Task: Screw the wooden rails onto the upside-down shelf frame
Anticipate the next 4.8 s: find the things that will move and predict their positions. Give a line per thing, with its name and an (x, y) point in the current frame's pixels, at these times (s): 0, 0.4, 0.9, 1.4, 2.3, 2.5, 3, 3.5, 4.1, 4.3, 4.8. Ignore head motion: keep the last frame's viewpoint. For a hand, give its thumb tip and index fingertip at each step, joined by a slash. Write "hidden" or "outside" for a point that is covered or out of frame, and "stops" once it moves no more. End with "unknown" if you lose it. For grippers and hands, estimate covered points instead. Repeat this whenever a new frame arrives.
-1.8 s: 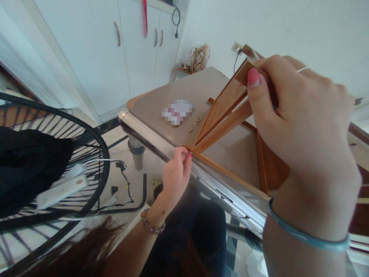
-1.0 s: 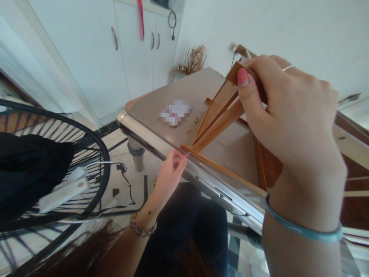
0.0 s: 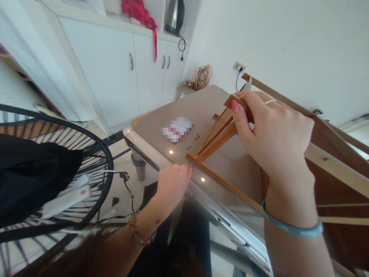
wooden shelf frame with rails: (320, 173) (303, 155) (275, 151) stops
left hand: (191, 168)/(183, 177) (187, 170)/(182, 180) (203, 196)/(208, 205) (191, 164)/(192, 160) (190, 163)/(191, 161) (191, 163)/(191, 161) (191, 163)/(189, 161) (192, 165)/(192, 163) (191, 165)/(190, 167) (189, 164)/(189, 166) (186, 142)/(184, 142)
right hand: (237, 105)/(239, 100) (236, 113)/(237, 93) (204, 193)/(202, 175) (210, 179)/(208, 172) (198, 173)/(195, 165) (198, 173)/(195, 165) (197, 173)/(195, 165) (196, 173)/(194, 166) (193, 176)/(191, 167) (192, 175)/(190, 166) (190, 177)/(186, 165)

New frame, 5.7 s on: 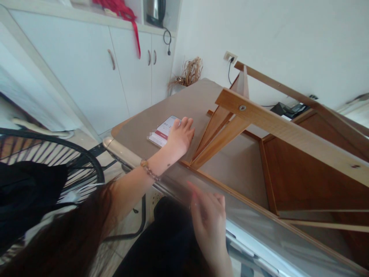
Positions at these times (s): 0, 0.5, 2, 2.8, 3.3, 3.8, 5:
small metal screw: hidden hidden (183, 177) (187, 170) (188, 170) hidden hidden
left hand: (192, 135)/(191, 134) (193, 137)/(191, 136) (178, 183)/(179, 182) (186, 175)/(185, 177) (187, 175)/(186, 177) (187, 171)/(186, 174) (191, 169)/(187, 163)
right hand: (194, 197)/(188, 184) (194, 199)/(188, 186) (192, 187)/(190, 178) (212, 172)/(211, 164) (208, 171)/(207, 167) (205, 173)/(204, 172) (208, 176)/(211, 164)

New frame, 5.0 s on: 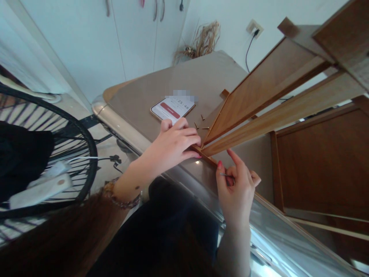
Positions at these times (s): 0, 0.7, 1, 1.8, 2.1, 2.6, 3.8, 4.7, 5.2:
small metal hex key: (225, 175) hidden hidden hidden hidden (205, 167) (196, 173) (197, 169) (193, 170)
wooden shelf frame with rails: (300, 135) (300, 135) (300, 135) (300, 135) (300, 135) (324, 143) (324, 150) (326, 150) (328, 147)
left hand: (201, 155)/(197, 148) (199, 176)/(197, 183) (201, 163)/(199, 180) (194, 139)/(210, 127) (217, 155)/(225, 113) (227, 147)/(227, 123) (233, 159)/(213, 140) stops
right hand: (221, 165)/(225, 153) (191, 185)/(192, 181) (198, 188)/(193, 183) (209, 183)/(207, 184) (217, 182)/(214, 182) (208, 175)/(204, 175) (199, 184)/(201, 184) (198, 181)/(200, 186) (190, 178)/(193, 184)

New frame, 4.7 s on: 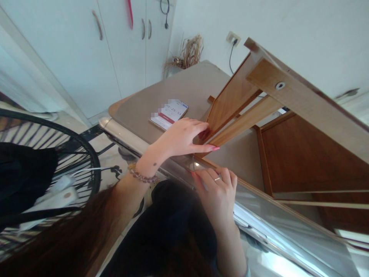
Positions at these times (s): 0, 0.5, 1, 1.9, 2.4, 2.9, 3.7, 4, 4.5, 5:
small metal hex key: (193, 164) (190, 166) (190, 169) (194, 168) (191, 166) (191, 167) stops
wooden shelf frame with rails: (285, 136) (286, 133) (292, 138) (311, 147) (303, 144) stops
left hand: (218, 151)/(203, 138) (218, 150)/(202, 139) (219, 157)/(201, 143) (220, 160)/(201, 146) (197, 175)/(186, 160) (184, 176)/(181, 185) (189, 175)/(193, 181) (189, 174)/(191, 184) (186, 175)/(187, 182) (191, 177)/(193, 183)
right hand: (195, 173)/(197, 178) (188, 172)/(191, 177) (187, 180)/(185, 184) (188, 178)/(196, 173) (187, 175)/(184, 172) (187, 174)/(175, 174) (195, 180)/(187, 182) (192, 181)/(187, 189) (193, 180)/(185, 199) (193, 184)/(187, 187)

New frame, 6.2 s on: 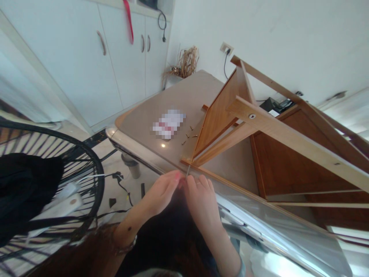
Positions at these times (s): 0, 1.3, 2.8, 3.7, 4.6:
wooden shelf frame with rails: (278, 148) (296, 153) (291, 152) stops
left hand: (180, 176)/(184, 189) (259, 125)/(247, 108) (260, 123)/(251, 107) stops
right hand: (187, 183)/(186, 188) (184, 179)/(179, 188) (185, 179)/(181, 179) (184, 179)/(182, 186) (183, 176)/(180, 183)

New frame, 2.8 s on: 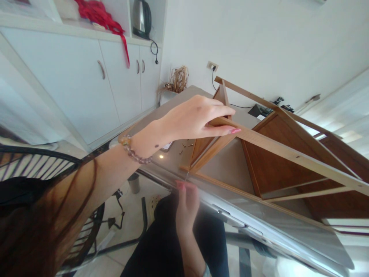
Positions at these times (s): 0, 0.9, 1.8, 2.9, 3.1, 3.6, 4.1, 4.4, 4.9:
left hand: (235, 132)/(230, 119) (236, 132)/(230, 120) (236, 130)/(230, 119) (236, 130)/(229, 118) (238, 131)/(230, 117) (184, 171)/(178, 180) (183, 182)/(177, 201) (187, 181)/(181, 196) (185, 181)/(183, 194)
right hand: (184, 185)/(181, 186) (184, 185)/(183, 192) (182, 182)/(181, 190) (187, 177)/(185, 193) (188, 178)/(188, 192) (186, 176)/(178, 187) (186, 176)/(171, 177) (187, 176)/(173, 175) (198, 192)/(188, 200)

